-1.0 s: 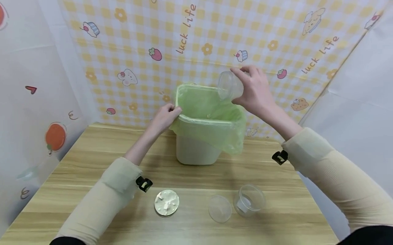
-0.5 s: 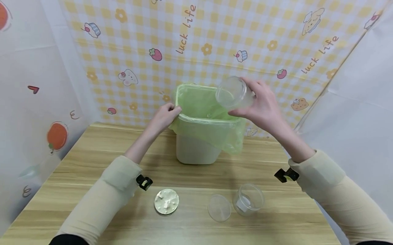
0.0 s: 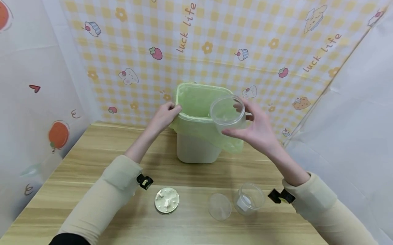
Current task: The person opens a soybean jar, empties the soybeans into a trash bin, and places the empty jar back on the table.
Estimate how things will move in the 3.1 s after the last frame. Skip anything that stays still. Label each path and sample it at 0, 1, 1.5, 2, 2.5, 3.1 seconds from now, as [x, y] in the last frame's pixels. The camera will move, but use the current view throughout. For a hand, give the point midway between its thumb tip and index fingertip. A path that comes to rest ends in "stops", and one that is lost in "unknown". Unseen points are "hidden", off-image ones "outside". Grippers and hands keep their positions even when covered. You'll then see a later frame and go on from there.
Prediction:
clear plastic jar: [228, 114] [209, 149] [201, 164] [195, 182] [193, 194] [194, 198]
right hand: [226, 114] [207, 150] [200, 166] [194, 184] [193, 196] [193, 198]

